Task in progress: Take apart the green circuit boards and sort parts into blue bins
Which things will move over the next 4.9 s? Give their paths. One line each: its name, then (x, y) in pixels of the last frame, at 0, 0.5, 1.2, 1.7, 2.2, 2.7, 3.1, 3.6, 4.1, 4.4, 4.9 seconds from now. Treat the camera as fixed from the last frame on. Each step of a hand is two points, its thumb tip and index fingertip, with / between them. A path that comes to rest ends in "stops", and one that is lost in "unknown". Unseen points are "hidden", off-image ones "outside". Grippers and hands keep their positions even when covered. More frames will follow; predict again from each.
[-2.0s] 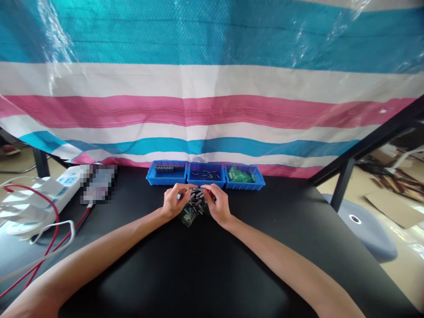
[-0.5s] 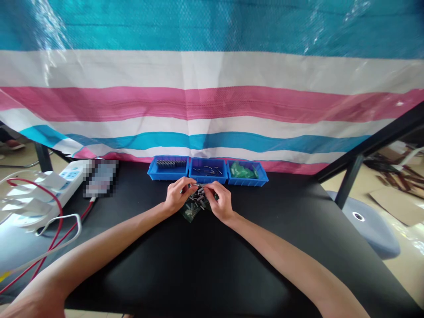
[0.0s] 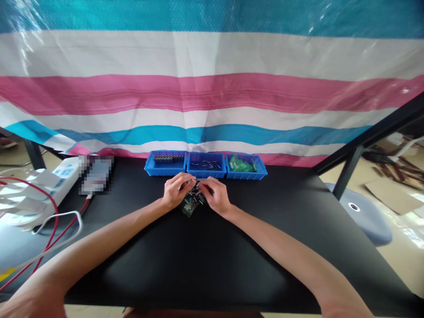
green translucent circuit board piece: (189, 207) (189, 207) (189, 207) (189, 207) (188, 207) (189, 201) (201, 182) (200, 180) stops
small metal pin: (198, 181) (200, 174) (211, 167) hidden hidden hidden hidden hidden hidden hidden hidden
left hand: (193, 184)/(195, 179) (193, 180)/(196, 174) (194, 180)/(195, 180) (194, 181)/(195, 180) (187, 175)/(188, 175) (187, 175)/(189, 175) (196, 182)/(195, 182) (196, 181)/(190, 185) stops
right hand: (200, 185)/(198, 187) (204, 182)/(203, 187) (215, 172)/(210, 178) (212, 174)/(208, 179) (186, 216)/(187, 204) (190, 205)/(190, 206) (208, 180)/(204, 184) (202, 183)/(202, 184) stops

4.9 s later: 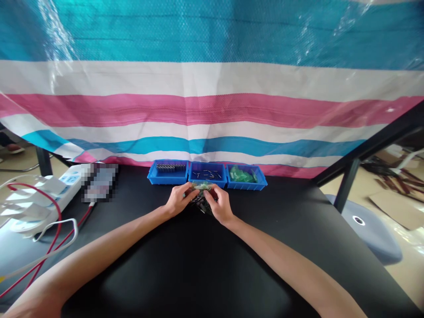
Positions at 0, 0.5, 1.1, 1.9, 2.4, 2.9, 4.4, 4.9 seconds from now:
green translucent circuit board piece: (202, 186) (202, 187) (203, 187) (202, 186) (203, 187) (202, 187) (202, 185) (240, 174)
left hand: (198, 191)/(192, 195) (198, 191)/(193, 197) (198, 190)/(193, 198) (197, 189)/(190, 198) (198, 191)/(193, 198) (198, 190)/(195, 197) (196, 188)/(195, 178) (194, 187)/(196, 183)
right hand: (205, 192)/(204, 194) (205, 192)/(204, 194) (206, 190)/(207, 193) (205, 191)/(207, 196) (207, 190)/(210, 199) (206, 190)/(208, 192) (210, 182)/(209, 182) (246, 172)/(243, 167)

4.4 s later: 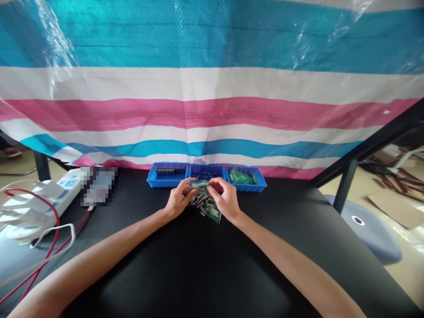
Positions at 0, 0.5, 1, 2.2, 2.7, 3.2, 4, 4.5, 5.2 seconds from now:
green translucent circuit board piece: (202, 187) (240, 176) hidden hidden hidden hidden hidden hidden hidden
left hand: (196, 190)/(195, 180) (194, 189)/(196, 185) (192, 189)/(195, 187) (192, 206)/(190, 192) (194, 207)/(191, 195) (189, 213)/(192, 194) (188, 206)/(183, 205) (195, 195)/(195, 195) (202, 193)/(204, 188)
right hand: (210, 185)/(208, 184) (245, 173)/(243, 169) (240, 171)/(233, 171) (207, 213)/(208, 194) (207, 207)/(207, 193) (205, 219)/(207, 194) (209, 208)/(209, 196) (213, 198)/(213, 199) (207, 192)/(205, 189)

